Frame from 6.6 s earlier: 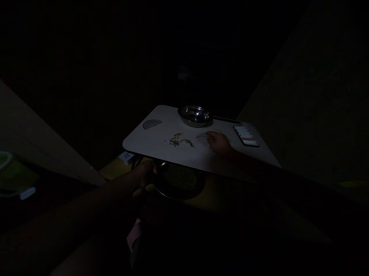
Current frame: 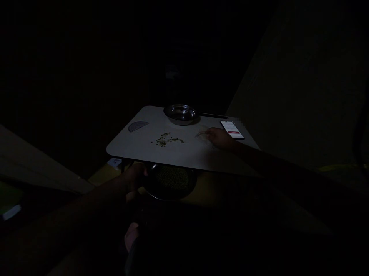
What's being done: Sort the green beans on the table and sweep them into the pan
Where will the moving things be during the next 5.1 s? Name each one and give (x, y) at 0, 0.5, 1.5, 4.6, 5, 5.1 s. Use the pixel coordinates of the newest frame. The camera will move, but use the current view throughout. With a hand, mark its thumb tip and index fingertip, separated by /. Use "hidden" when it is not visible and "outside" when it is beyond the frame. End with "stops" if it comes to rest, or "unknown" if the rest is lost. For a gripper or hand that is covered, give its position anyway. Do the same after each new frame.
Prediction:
clear plastic protractor scraper: (203, 136) (196, 144) (205, 135) (185, 145) (179, 148) (182, 146)
right hand: (207, 135)/(204, 134) (197, 140)/(194, 140) (207, 131)/(206, 132) (187, 141)/(184, 140) (181, 144)/(178, 141) (184, 142)/(181, 140)

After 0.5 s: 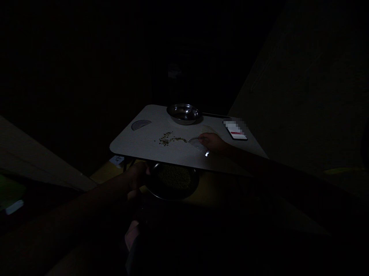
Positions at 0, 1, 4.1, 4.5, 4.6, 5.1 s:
clear plastic protractor scraper: (198, 144) (208, 135) (187, 144) (181, 147) (184, 146) (182, 148)
right hand: (200, 140)/(197, 140) (210, 131)/(209, 132) (189, 141)/(186, 140) (184, 143)/(180, 141) (187, 142)/(183, 140) (185, 144)/(181, 143)

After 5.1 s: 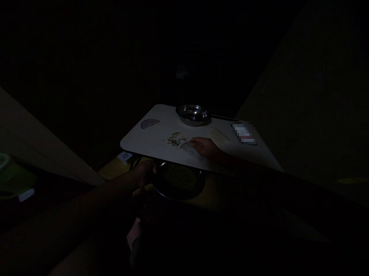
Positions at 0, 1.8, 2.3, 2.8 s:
clear plastic protractor scraper: (189, 148) (183, 149) (188, 152) (203, 153)
right hand: (192, 144)/(188, 143) (185, 145)/(182, 143) (192, 149)/(191, 151) (208, 148)/(206, 150)

